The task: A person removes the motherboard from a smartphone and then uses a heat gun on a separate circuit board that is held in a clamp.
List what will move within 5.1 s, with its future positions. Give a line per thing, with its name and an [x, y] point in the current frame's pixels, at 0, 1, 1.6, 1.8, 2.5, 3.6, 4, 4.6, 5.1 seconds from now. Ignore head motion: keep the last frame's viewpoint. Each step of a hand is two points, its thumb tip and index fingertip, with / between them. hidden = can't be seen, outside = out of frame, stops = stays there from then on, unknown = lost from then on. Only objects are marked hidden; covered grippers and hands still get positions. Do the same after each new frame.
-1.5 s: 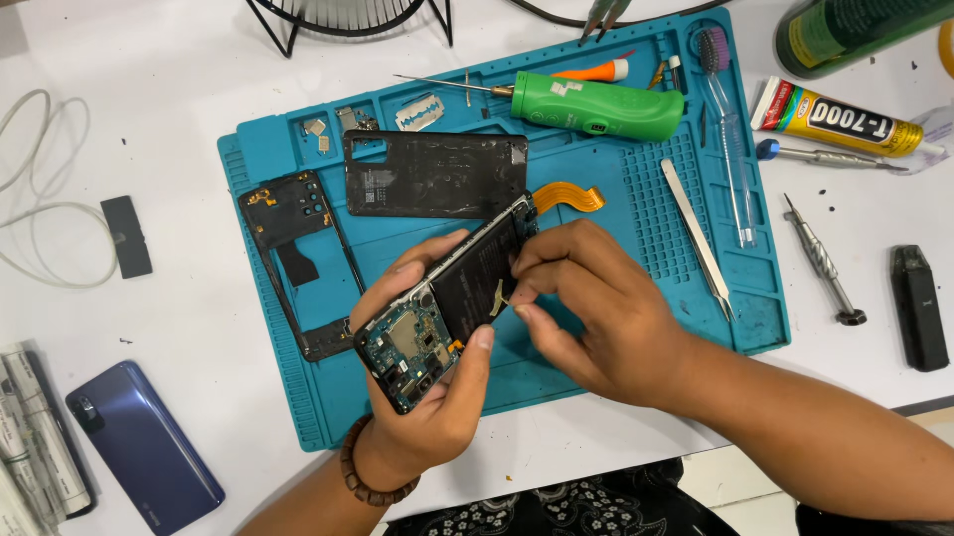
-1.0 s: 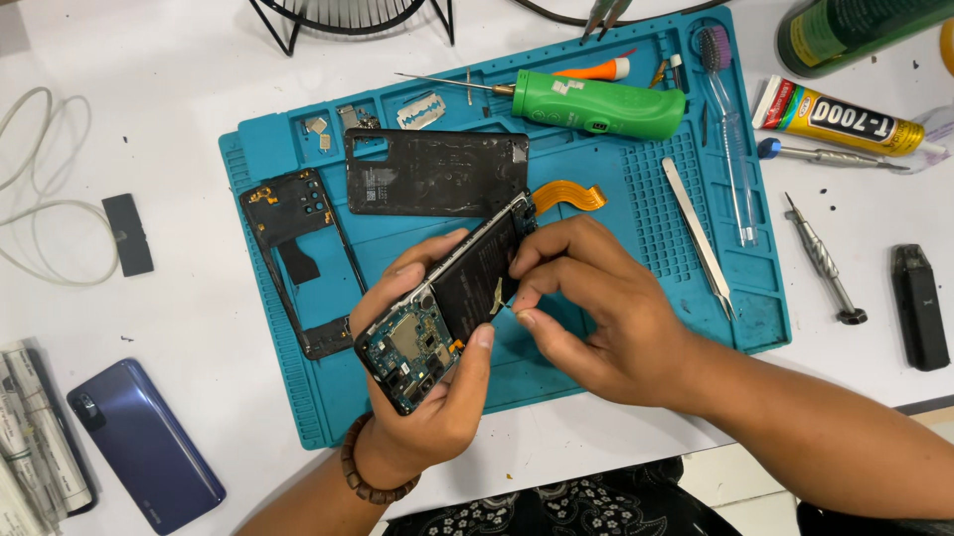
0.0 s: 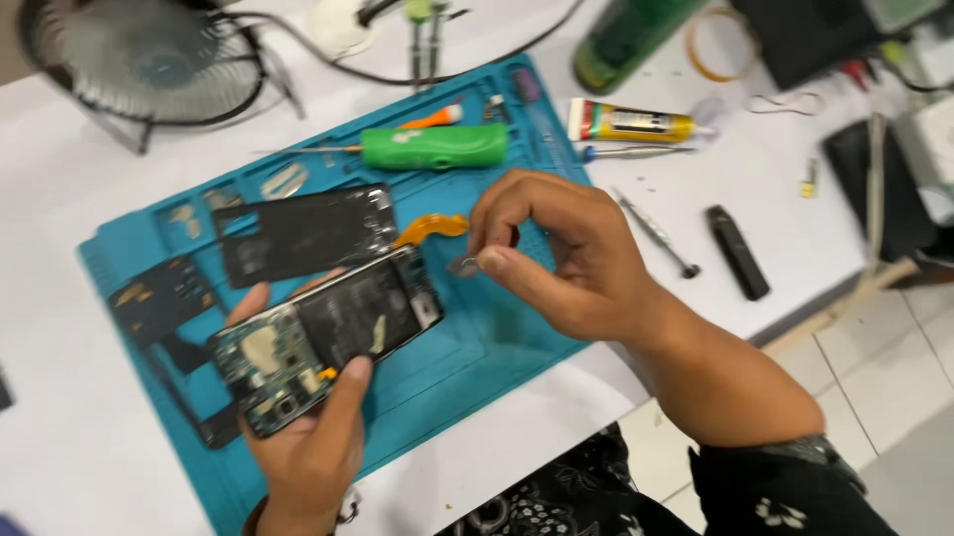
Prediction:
opened smartphone chassis with motherboard: [325, 339] [382, 346] [384, 352] [390, 351] [393, 354] [388, 365] [394, 365] [387, 370] [396, 371]
black phone battery: [358, 316] [415, 328] [411, 339] [417, 341] [418, 344] [413, 346] [415, 345] [407, 350] [416, 350]
yellowish adhesive tape strip: [379, 333] [431, 350] [424, 361] [429, 362] [431, 366] stops
small crumpled adhesive scrap: hidden [802, 226] [779, 222] [773, 222] [767, 249] stops
left hand: [356, 366]/[268, 297] [410, 380]/[331, 307] [397, 389]/[344, 309] [401, 389]/[350, 305] [407, 391]/[356, 312] [413, 395]/[370, 334] [412, 394]/[376, 335] [410, 400]/[372, 335] [419, 402]/[377, 339]
right hand: [484, 257]/[493, 266] [802, 231]/[790, 230] [784, 222]/[799, 228] [783, 220]/[792, 217] [827, 196]/[809, 198] [446, 364]/[448, 354] [446, 365]/[447, 359] [452, 362]/[452, 357] [455, 357]/[457, 356]

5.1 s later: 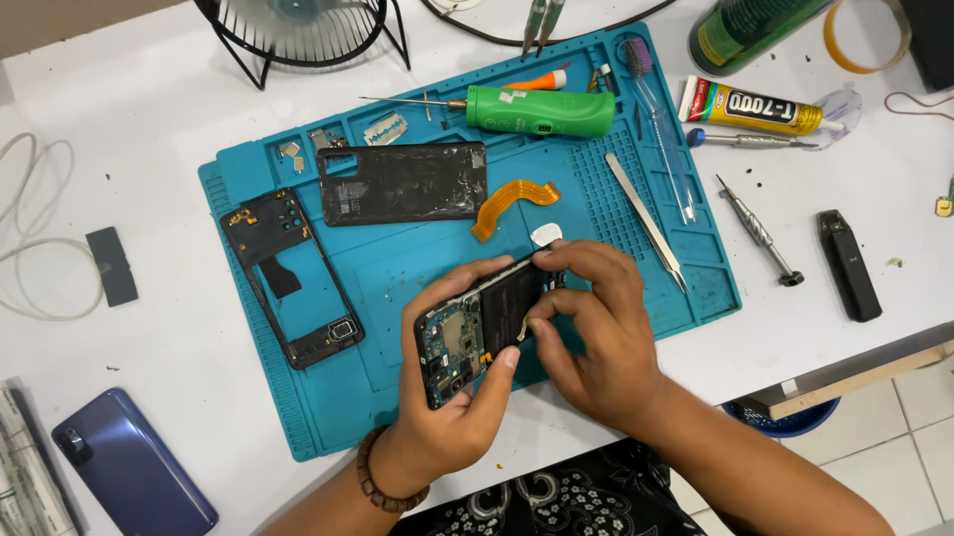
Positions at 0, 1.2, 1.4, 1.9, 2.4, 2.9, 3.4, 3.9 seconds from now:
opened smartphone chassis with motherboard: [489, 323] [476, 314] [477, 313] [446, 291] [459, 289] [469, 287] [467, 291] [466, 296]
black phone battery: [511, 305] [502, 300] [504, 300] [475, 280] [486, 310] [493, 307] [493, 310] [487, 317]
yellowish adhesive tape strip: [523, 329] [518, 335] [518, 338] [552, 354] [918, 256] [912, 258] [909, 259] hidden
left hand: [506, 357]/[476, 288] [498, 351]/[459, 281] [499, 348]/[460, 276] [464, 322]/[406, 244] [459, 323]/[385, 253] [465, 317]/[409, 252] [467, 321]/[414, 261] [457, 317]/[430, 258]
right hand: [539, 323]/[539, 322] [537, 354]/[536, 350] [539, 361]/[538, 357] [581, 364]/[580, 364] [931, 264]/[935, 270] [894, 269]/[917, 270] [936, 261]/[919, 263] [883, 222]/[880, 231]

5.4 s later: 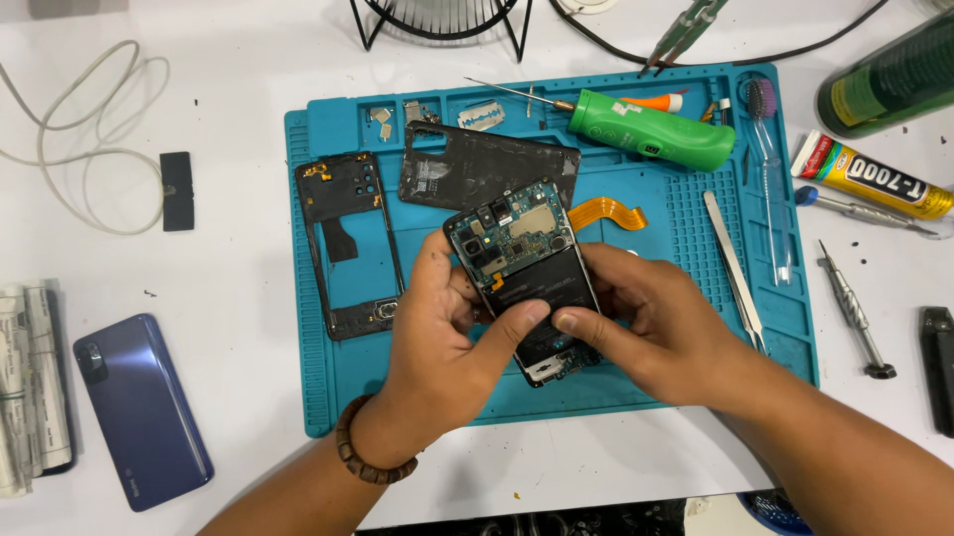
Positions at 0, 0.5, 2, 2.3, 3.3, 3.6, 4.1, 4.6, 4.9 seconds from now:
opened smartphone chassis with motherboard: [526, 280] [521, 279] [509, 275] [510, 280] [549, 304] [560, 307] [495, 282] [497, 292] [498, 294]
black phone battery: [543, 304] [538, 304] [518, 300] [520, 305] [552, 343] [561, 345] [505, 308] [511, 319] [515, 321]
thin metal prying pick: hidden hidden [584, 286] [577, 290] [603, 314] [613, 323] [575, 294] [562, 305] [563, 307]
left hand: [539, 315]/[503, 236] [529, 302]/[506, 229] [503, 275]/[494, 218] [509, 288]/[498, 222] [550, 333]/[528, 247] [555, 343]/[538, 256] [488, 286]/[488, 226] [497, 315]/[489, 248] [500, 316]/[489, 247]
right hand: [562, 325]/[539, 291] [565, 319]/[540, 286] [595, 301]/[598, 291] [580, 305]/[589, 303] [622, 356]/[603, 346] [635, 323]/[614, 319] [588, 307]/[573, 261] [578, 319]/[585, 312] [578, 321]/[588, 314]

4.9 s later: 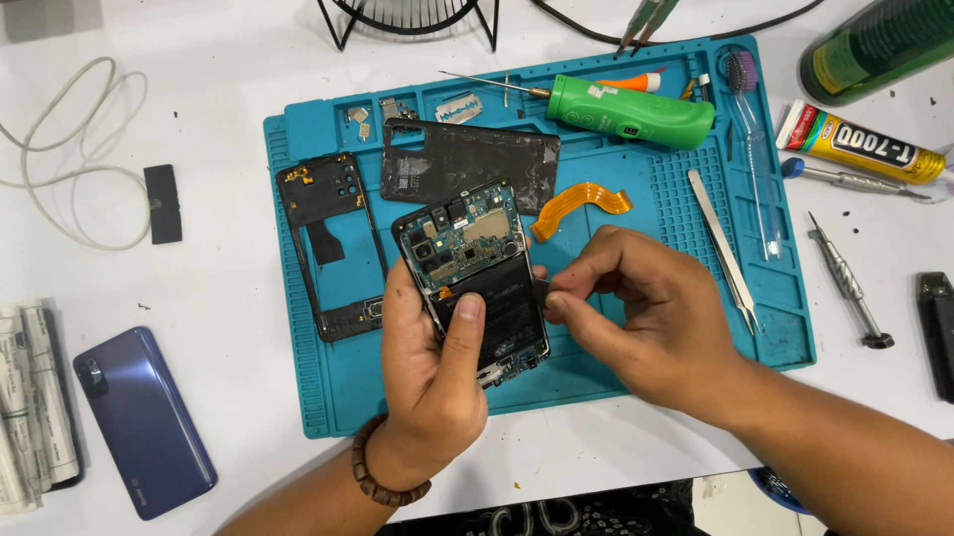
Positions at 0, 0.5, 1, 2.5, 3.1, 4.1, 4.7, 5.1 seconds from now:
opened smartphone chassis with motherboard: [473, 286] [486, 292] [475, 290] [493, 274] [446, 273] [282, 224] [331, 229] [355, 223]
black phone battery: [490, 311] [508, 326] [488, 316] [508, 330] [487, 371] [494, 331] [491, 350] [500, 361]
thin metal prying pick: [543, 295] [537, 295] [538, 288] hidden hidden hidden hidden [540, 251]
left hand: [475, 307]/[461, 239] [515, 348]/[477, 270] [473, 298]/[472, 234] [508, 320]/[507, 250] [401, 334]/[412, 206] [252, 239]/[257, 167] [338, 231]/[323, 179] [363, 211]/[341, 168]
right hand: [558, 308]/[567, 300] [543, 313]/[559, 319] [551, 303]/[552, 302] [549, 310]/[568, 341] [521, 429]/[547, 417] [525, 383]/[552, 392] [542, 304]/[533, 286] [496, 390]/[484, 329]

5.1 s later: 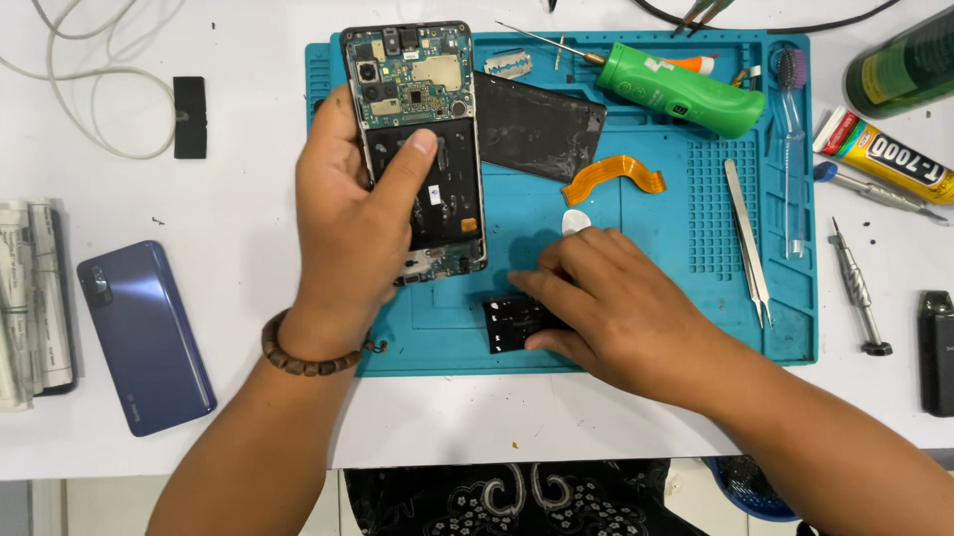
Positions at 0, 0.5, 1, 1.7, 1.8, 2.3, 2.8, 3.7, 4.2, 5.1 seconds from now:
opened smartphone chassis with motherboard: [416, 152] [330, 122] [355, 154] [366, 162] [366, 162] [366, 162] [366, 162] [366, 162] [369, 163] [369, 139]
black phone battery: [526, 320] [573, 270] [604, 249] [581, 233] [569, 235] [556, 246] [564, 246] [596, 236] [526, 277] [512, 306]
left hand: [429, 139]/[412, 92] [332, 90]/[292, 30] [360, 122]/[317, 89] [582, 270]/[570, 213] [580, 254]/[569, 263] [563, 254]/[548, 275] [569, 257]/[546, 278] [573, 273]/[532, 286] [400, 150]/[301, 94] [389, 188]/[316, 114]
right hand: [520, 346]/[516, 286] [578, 284]/[586, 274] [619, 257]/[628, 247] [613, 248]/[597, 230] [603, 256]/[593, 241] [584, 258]/[585, 252] [594, 266]/[591, 253] [617, 246]/[620, 241] [546, 287]/[537, 284] [644, 107]/[647, 51]

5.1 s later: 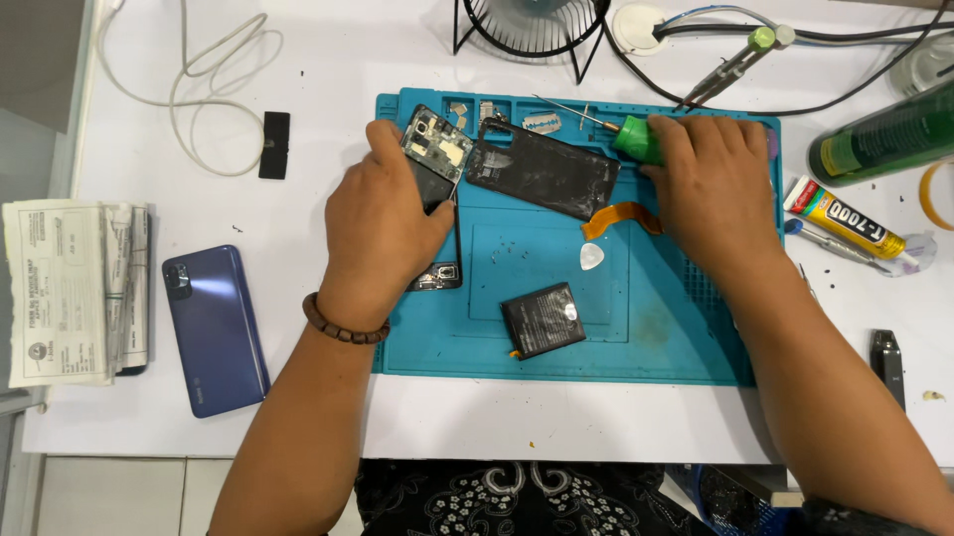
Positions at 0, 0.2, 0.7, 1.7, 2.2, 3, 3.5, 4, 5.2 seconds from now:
opened smartphone chassis with motherboard: [428, 176] [441, 161] [397, 156] [389, 180] [407, 188] [425, 194] [431, 198] [429, 197] [372, 181]
green rotary glue remover tool: [686, 149] [701, 147] [592, 274] [574, 295] [571, 291] [571, 288] [570, 288] [571, 287] [581, 281]
left hand: [445, 217]/[398, 155] [457, 176]/[419, 123] [342, 143]/[445, 132] [302, 205]/[421, 147] [324, 208]/[432, 148] [350, 217]/[457, 162] [363, 224]/[469, 169] [356, 222]/[467, 171] [287, 216]/[411, 151]
right hand: [653, 167]/[657, 126] [686, 178]/[711, 116] [587, 292]/[571, 237] [559, 310]/[554, 265] [557, 308]/[551, 265] [559, 304]/[552, 264] [558, 302]/[552, 265] [559, 302]/[554, 262] [574, 293]/[565, 257]

